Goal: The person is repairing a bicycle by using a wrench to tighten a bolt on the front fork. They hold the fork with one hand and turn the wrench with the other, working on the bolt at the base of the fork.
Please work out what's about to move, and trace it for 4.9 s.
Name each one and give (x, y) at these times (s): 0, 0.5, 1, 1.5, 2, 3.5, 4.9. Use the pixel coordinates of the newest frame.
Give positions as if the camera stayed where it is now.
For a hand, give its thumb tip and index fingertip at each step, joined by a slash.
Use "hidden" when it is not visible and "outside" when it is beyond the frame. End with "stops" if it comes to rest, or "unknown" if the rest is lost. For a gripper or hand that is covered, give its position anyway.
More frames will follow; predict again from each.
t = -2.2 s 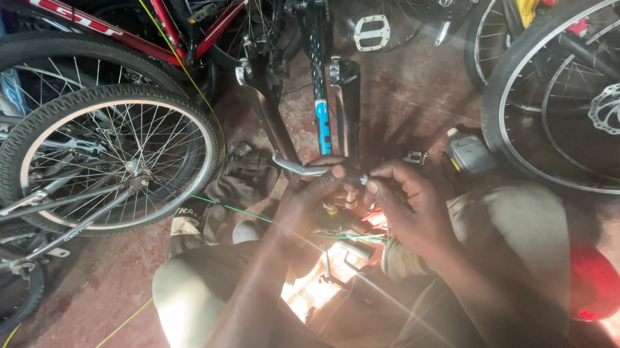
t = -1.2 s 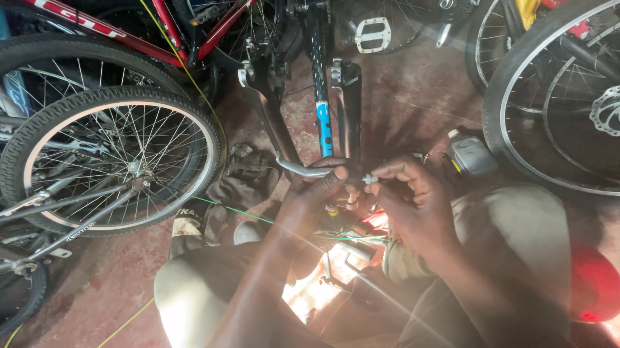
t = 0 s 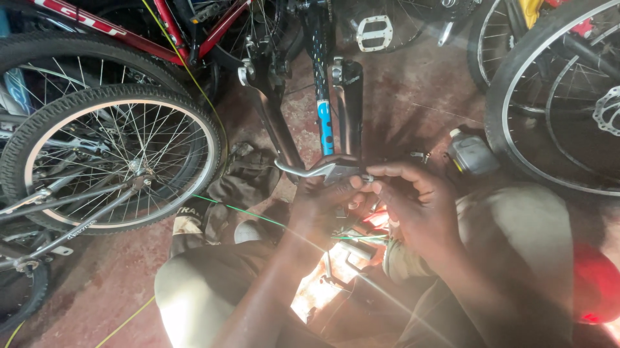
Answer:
left hand: (363, 180)/(357, 170) (371, 186)/(357, 159) (367, 182)/(353, 166) (368, 181)/(355, 167) (366, 183)/(350, 168) (376, 185)/(360, 167) (372, 190)/(364, 170)
right hand: (370, 185)/(372, 169) (371, 191)/(376, 177) (382, 194)/(385, 183) (375, 188)/(380, 175) (369, 188)/(374, 174) (373, 189)/(379, 172) (375, 186)/(379, 174)

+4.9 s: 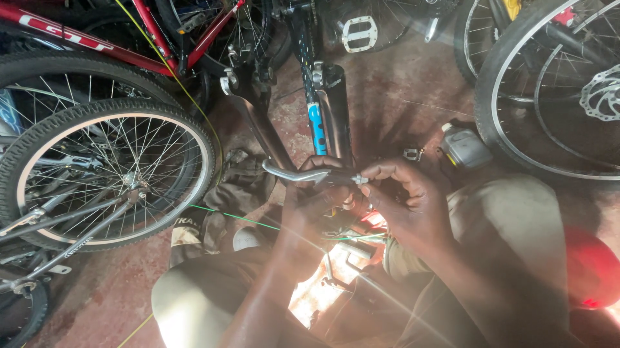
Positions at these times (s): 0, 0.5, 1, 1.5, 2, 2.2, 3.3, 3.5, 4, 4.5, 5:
silver and black brake lever: (310, 176) (309, 177) (307, 177) (306, 182) (308, 188) (304, 186) (312, 202) (311, 200) stops
small silver barrel adjuster bolt: (360, 179) (359, 181) (356, 183) (355, 187) (357, 194) (354, 190) (355, 205) (354, 204) stops
left hand: (356, 192)/(346, 172) (355, 196)/(345, 169) (352, 197)/(341, 170) (344, 201)/(333, 175) (346, 195)/(339, 182) (338, 196)/(333, 185) (354, 195)/(329, 174) (354, 197)/(322, 172) (345, 195)/(325, 179) stops
right hand: (362, 186)/(365, 175) (367, 183)/(363, 182) (366, 189)/(358, 188) (366, 186)/(359, 212) (367, 189)/(362, 209) (362, 191)/(359, 196) (361, 192)/(367, 228) (355, 203)/(356, 221) (362, 194)/(359, 224) (367, 193)/(369, 227) (355, 194)/(357, 214)

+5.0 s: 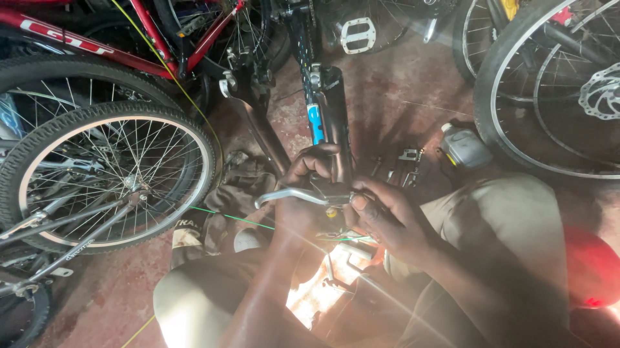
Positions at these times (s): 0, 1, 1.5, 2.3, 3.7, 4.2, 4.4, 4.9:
small silver barrel adjuster bolt: (353, 198) (355, 191) stops
left hand: (342, 198)/(324, 178) (344, 204)/(325, 185) (358, 211)/(346, 176) (359, 203)/(349, 178) (355, 202)/(344, 177) (356, 207)/(342, 178) (359, 203)/(344, 177) (364, 197)/(347, 182)
right hand: (354, 194)/(356, 214) (359, 199)/(351, 199) (362, 188)/(356, 202) (364, 198)/(354, 186) (357, 194)/(360, 178) (353, 203)/(354, 192) (355, 197)/(355, 186) (361, 198)/(358, 193)

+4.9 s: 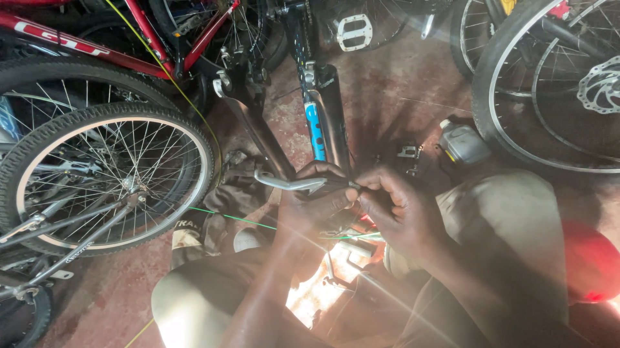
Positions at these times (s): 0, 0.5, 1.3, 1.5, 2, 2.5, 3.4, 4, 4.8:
left hand: (362, 196)/(345, 181) (353, 194)/(340, 168) (356, 198)/(344, 174) (355, 198)/(343, 175) (360, 196)/(347, 174) (354, 196)/(343, 173) (358, 202)/(339, 173) (361, 202)/(342, 176) (352, 208)/(333, 184)
right hand: (360, 197)/(357, 192) (359, 191)/(358, 181) (360, 190)/(352, 196) (359, 187)/(351, 199) (361, 187)/(356, 208) (362, 189)/(355, 196) (366, 188)/(357, 188) (363, 188)/(353, 187) (367, 188)/(359, 195)

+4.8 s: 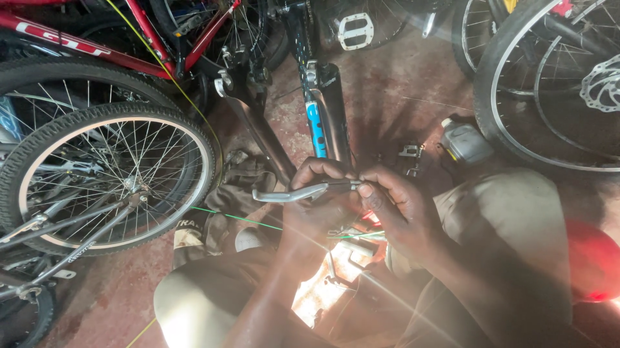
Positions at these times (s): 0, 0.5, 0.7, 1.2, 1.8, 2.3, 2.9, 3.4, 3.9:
silver and black brake lever: (306, 192) (306, 195) (305, 196) (307, 207) (305, 206) (306, 203) (312, 206) (309, 204) (304, 204)
left hand: (351, 208)/(331, 184) (360, 203)/(336, 183) (361, 203)/(335, 182) (363, 197)/(347, 196) (366, 203)/(346, 199) (366, 203)/(346, 198) (368, 205)/(347, 198) (370, 207)/(349, 197) (363, 206)/(344, 196)
right hand: (366, 188)/(357, 195) (363, 188)/(356, 195) (364, 189)/(354, 194) (365, 192)/(357, 192) (361, 192)/(354, 197) (362, 192)/(352, 196) (368, 182)/(363, 204) (381, 176)/(368, 195) (364, 196)/(351, 194)

